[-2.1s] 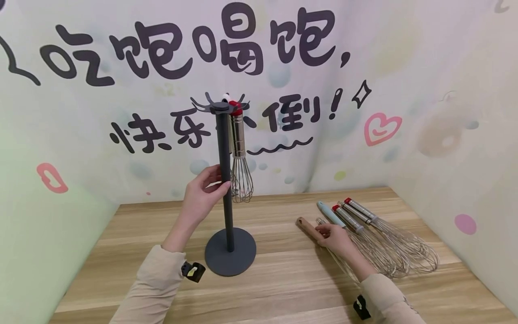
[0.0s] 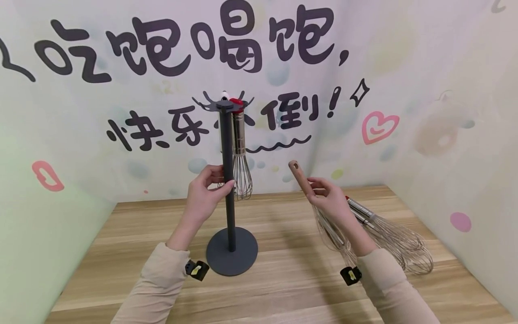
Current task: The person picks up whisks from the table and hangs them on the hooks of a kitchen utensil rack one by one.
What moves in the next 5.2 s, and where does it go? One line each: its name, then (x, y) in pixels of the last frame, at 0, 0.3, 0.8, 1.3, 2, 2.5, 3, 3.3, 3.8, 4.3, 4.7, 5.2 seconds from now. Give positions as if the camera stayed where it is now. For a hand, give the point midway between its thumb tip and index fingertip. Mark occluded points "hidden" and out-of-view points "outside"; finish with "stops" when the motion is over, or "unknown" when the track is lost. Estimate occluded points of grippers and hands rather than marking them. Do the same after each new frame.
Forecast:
whisk with brown wooden handle: (317, 207) (314, 197) (309, 186) (303, 179) (297, 159) (292, 153) (285, 144) (283, 142) (276, 141) (270, 145) (266, 148) (262, 148)
right hand: (307, 187) (305, 178) (302, 168) (298, 163) (291, 144) (285, 138) (278, 130) (275, 128) (269, 129) (264, 131) (259, 134) (258, 138)

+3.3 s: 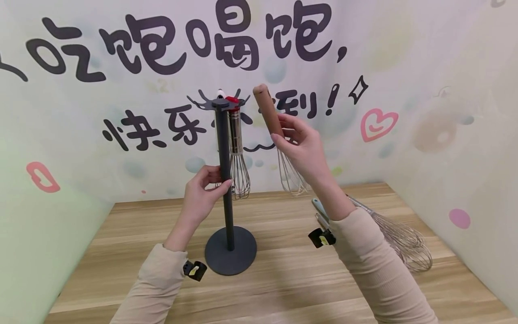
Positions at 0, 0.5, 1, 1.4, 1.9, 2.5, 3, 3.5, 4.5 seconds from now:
whisk with brown wooden handle: (280, 140) (273, 140) (267, 143) (263, 147) (259, 147) (259, 147) (259, 146) (259, 146) (259, 138)
right hand: (272, 127) (267, 127) (261, 130) (256, 133) (255, 137) (256, 145) (258, 147) (262, 149) (294, 161)

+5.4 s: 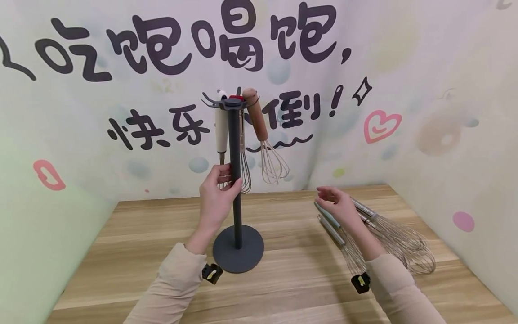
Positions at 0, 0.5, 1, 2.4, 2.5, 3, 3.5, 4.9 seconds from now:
small all-steel whisk: (342, 246) (342, 246) (343, 245) (336, 244) (336, 244) (336, 244) (335, 241) (328, 230)
right hand: (316, 194) (321, 207) (324, 219) (324, 231) (324, 232) (324, 233) (324, 227) (317, 211)

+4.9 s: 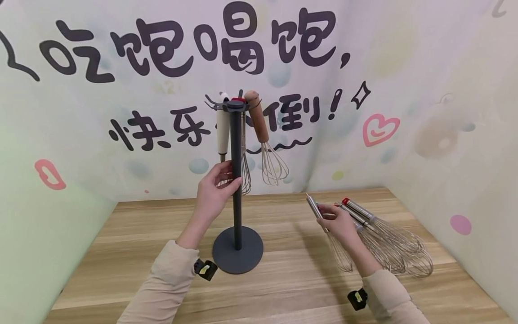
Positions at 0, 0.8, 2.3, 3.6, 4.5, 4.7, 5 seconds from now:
small all-steel whisk: (327, 231) (325, 220) (317, 182) (305, 158) (288, 148) (284, 148) (279, 146)
right hand: (316, 213) (315, 200) (310, 163) (298, 140) (281, 131) (277, 131) (274, 129)

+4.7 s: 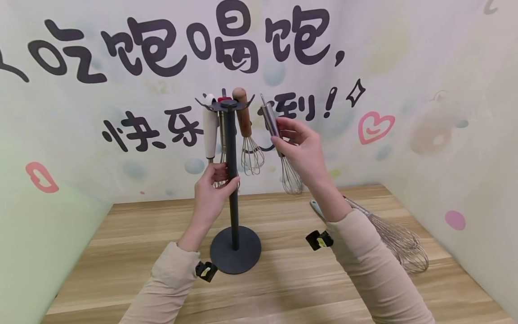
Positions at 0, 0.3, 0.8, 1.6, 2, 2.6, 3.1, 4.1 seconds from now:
small all-steel whisk: (279, 147) (274, 145) (270, 145) (265, 152) (259, 154) (257, 153) (256, 153) (250, 150)
right hand: (272, 130) (269, 128) (264, 129) (258, 136) (254, 138) (254, 146) (254, 152) (257, 160)

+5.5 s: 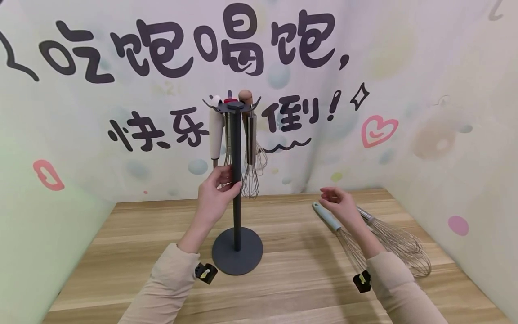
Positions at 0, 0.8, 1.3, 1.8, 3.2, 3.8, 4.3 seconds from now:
right hand: (319, 195) (331, 205) (333, 211) (335, 216) (331, 222) (333, 219) (327, 208)

